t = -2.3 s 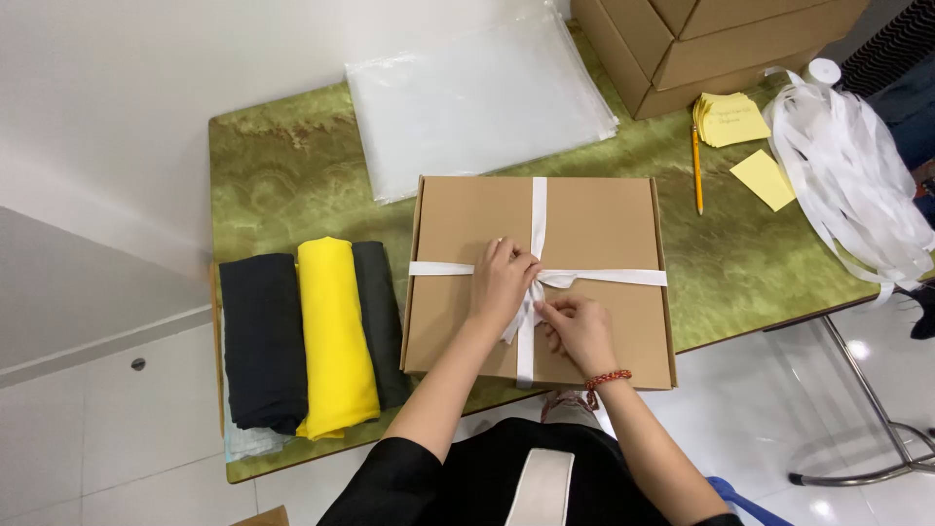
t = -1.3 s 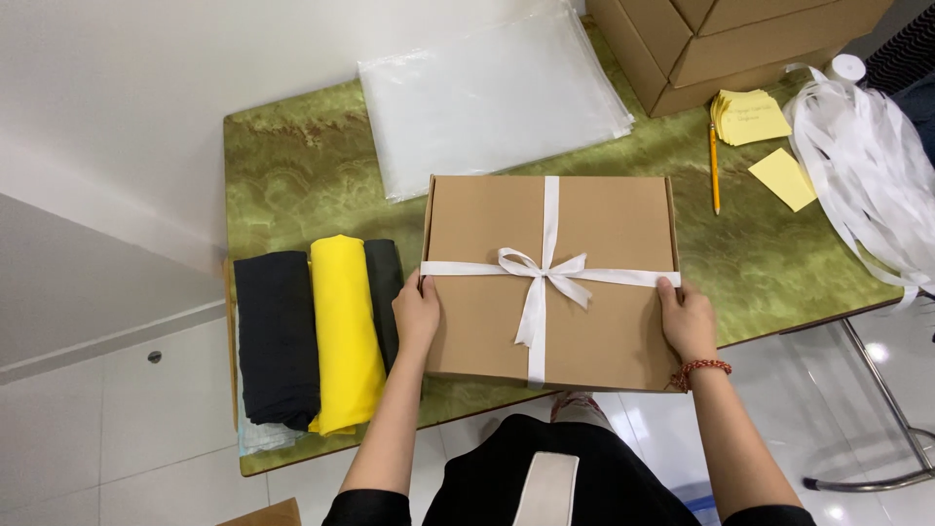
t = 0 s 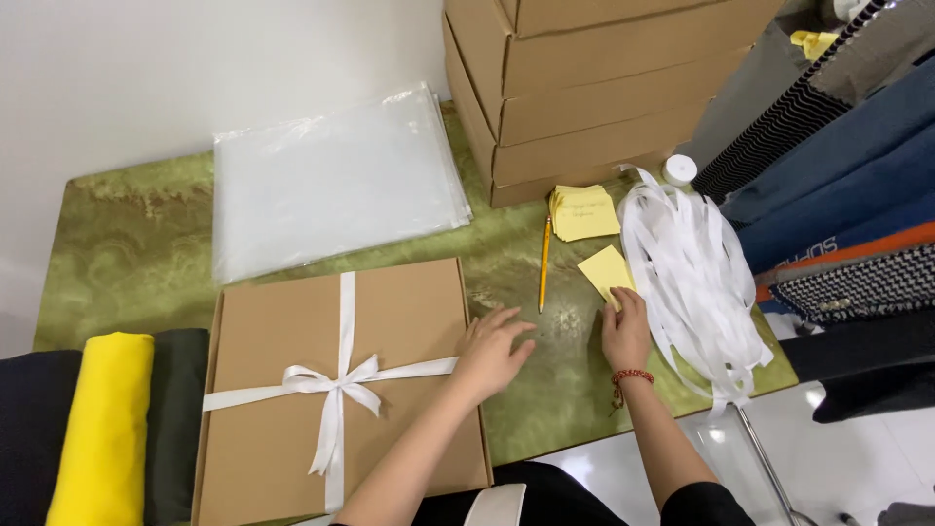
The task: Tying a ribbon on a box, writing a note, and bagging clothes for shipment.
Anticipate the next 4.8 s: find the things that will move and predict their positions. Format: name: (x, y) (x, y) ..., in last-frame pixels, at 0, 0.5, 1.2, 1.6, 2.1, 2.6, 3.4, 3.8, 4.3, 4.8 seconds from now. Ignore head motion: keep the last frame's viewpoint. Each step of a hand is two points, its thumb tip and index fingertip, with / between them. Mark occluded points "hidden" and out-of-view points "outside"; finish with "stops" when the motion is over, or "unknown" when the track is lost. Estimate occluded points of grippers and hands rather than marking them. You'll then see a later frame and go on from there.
yellow sticky note pad: (608, 275) (609, 267) (544, 280) (460, 305) (436, 327) (421, 307) (394, 297) (397, 299) (400, 302) (374, 303)
yellow pencil: (545, 263) (545, 263) (545, 263) (548, 266) (542, 270) (476, 309) (424, 313) (409, 315) (428, 287) (384, 285)
left hand: (535, 341)/(537, 327) (526, 316)/(529, 308) (533, 293)/(516, 273) (440, 313)/(435, 297) (413, 331)/(403, 320) (397, 308)/(400, 291) (362, 314)/(351, 266) (366, 315)/(358, 270) (363, 316)/(362, 283) (325, 282)/(336, 274)
right hand: (610, 304)/(613, 291) (593, 286)/(622, 244) (572, 270)/(561, 269) (547, 275)/(558, 274) (524, 294)/(532, 286) (445, 296)/(454, 283) (403, 311)/(414, 288) (396, 308)/(400, 299) (419, 288)/(419, 284) (363, 268)/(381, 278)

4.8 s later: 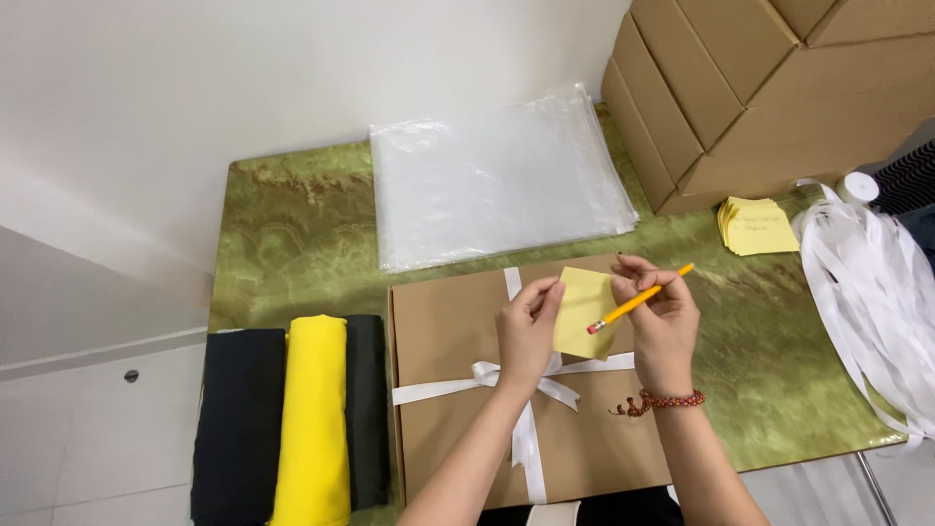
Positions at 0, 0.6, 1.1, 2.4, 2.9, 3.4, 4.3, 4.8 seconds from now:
yellow pencil: (640, 298) (606, 313) (647, 284) (615, 294) (617, 299) (621, 298) stops
left hand: (558, 288)/(561, 280) (562, 317)/(569, 277) (548, 314)/(527, 277) (545, 314)/(520, 271) stops
right hand: (614, 278)/(637, 290) (601, 312)/(605, 308) (604, 260)/(584, 262) (557, 281)/(564, 295) (560, 287)/(565, 299) (564, 288)/(570, 300) stops

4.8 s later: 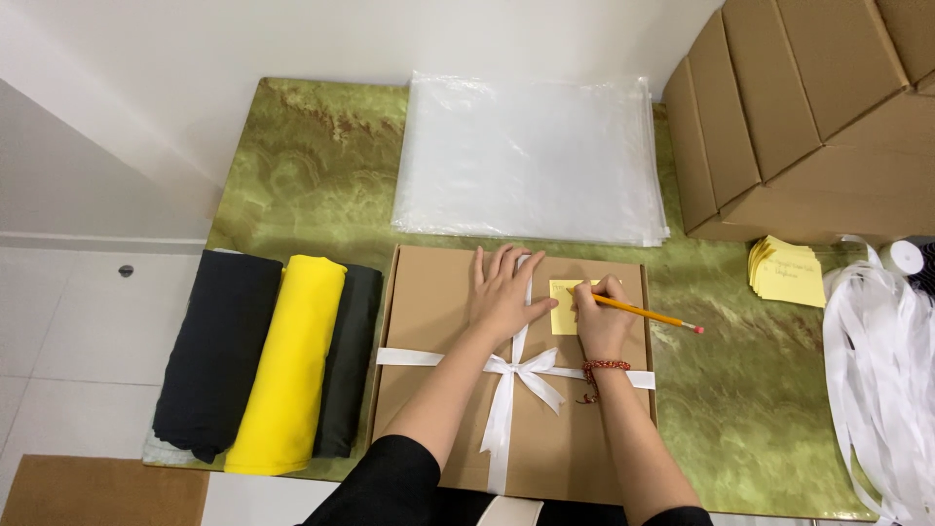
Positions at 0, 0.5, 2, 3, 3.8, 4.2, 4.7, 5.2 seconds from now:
yellow pencil: (638, 311) (645, 311) (637, 319) (640, 323) (644, 323) (642, 324) (647, 325) (651, 327)
right hand: (584, 284)/(585, 297) (586, 273)/(588, 273) (578, 285)/(582, 293) (586, 288)/(588, 295) (589, 287)/(591, 295) (590, 286)/(592, 294) (592, 288)/(595, 294) (598, 291)/(599, 298)

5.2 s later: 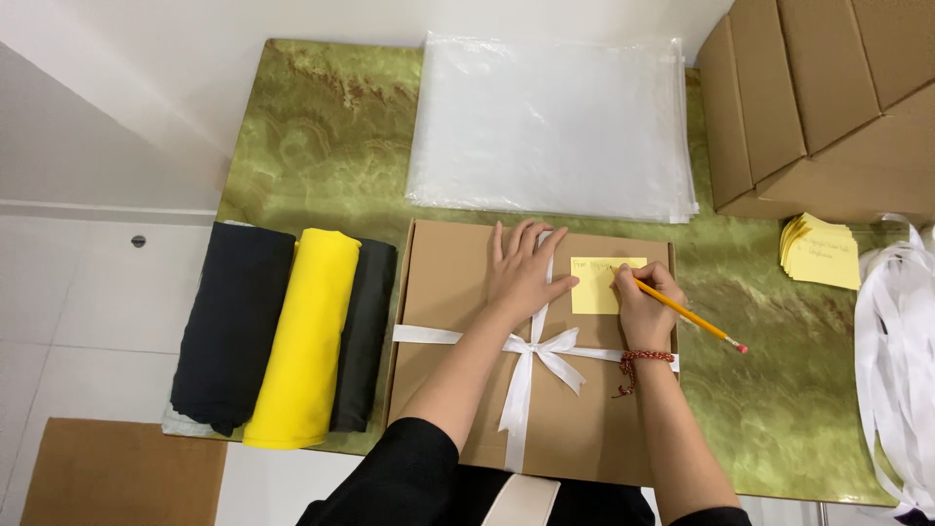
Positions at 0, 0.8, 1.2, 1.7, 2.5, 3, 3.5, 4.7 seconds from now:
yellow pencil: (678, 308) (680, 305) (687, 310) (689, 310) (648, 316) (647, 312) (650, 314) (670, 316)
left hand: (574, 283)/(562, 230) (573, 282)/(562, 231) (573, 282)/(562, 230) (573, 282)/(561, 231) (580, 299)/(562, 230) (579, 301)/(562, 230) (579, 300)/(561, 229) (575, 294)/(572, 255)
right hand: (623, 270)/(624, 277) (626, 263)/(628, 270) (633, 267)/(634, 274) (635, 270)/(636, 274) (591, 279)/(594, 288) (587, 275)/(591, 283) (591, 275)/(595, 285) (608, 269)/(611, 284)

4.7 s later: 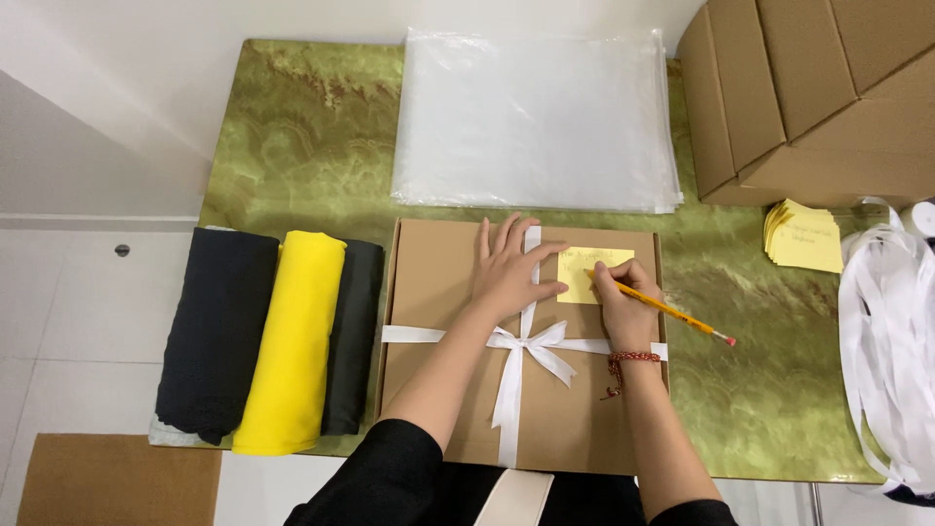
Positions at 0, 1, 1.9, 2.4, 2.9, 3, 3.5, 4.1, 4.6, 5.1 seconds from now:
yellow pencil: (660, 307) (683, 292) (662, 299) (664, 302) (667, 302) (669, 302) (675, 304) stops
right hand: (598, 262)/(602, 276) (613, 248)/(619, 256) (599, 262)/(603, 274) (605, 264)/(609, 276) (607, 266)/(610, 279) (609, 266)/(613, 277) (616, 263)/(618, 275) (612, 262)/(615, 275) (616, 262)/(619, 274) (622, 262)/(624, 274)

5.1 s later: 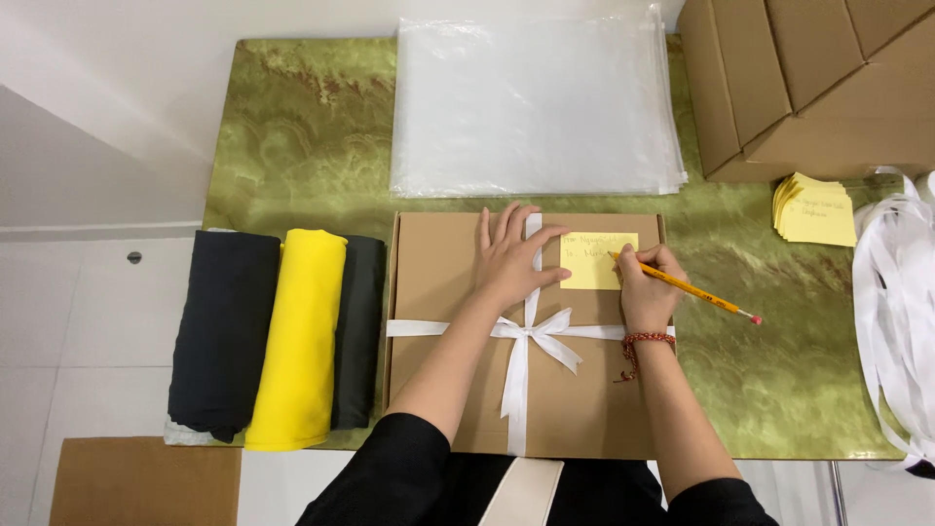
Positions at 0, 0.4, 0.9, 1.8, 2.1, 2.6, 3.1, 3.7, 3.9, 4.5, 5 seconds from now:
yellow sticky note pad: (599, 262) (599, 262) (599, 262) (599, 262) (599, 262) (599, 262) (598, 255) (584, 262) (580, 264) (608, 260) (625, 270)
yellow pencil: (687, 286) (687, 287) (688, 289) (744, 271) (730, 296) (759, 296) stops
left hand: (569, 274)/(564, 232) (570, 274)/(564, 231) (571, 273)/(565, 229) (566, 274)/(564, 231) (573, 273)/(571, 231) (572, 271)/(571, 228) (572, 269)/(571, 227) (591, 270)/(597, 268) (582, 265)/(584, 264) (631, 276)/(629, 275) (656, 296)/(649, 306)
right hand: (625, 247)/(628, 259) (632, 249)/(632, 261) (639, 255)/(640, 263) (697, 291)/(707, 284) (708, 320)/(727, 307) (618, 292)/(648, 272) (623, 268)/(636, 261) (619, 261)/(630, 256) (638, 264)/(634, 255) (642, 272)/(640, 252) (680, 258)/(673, 255)

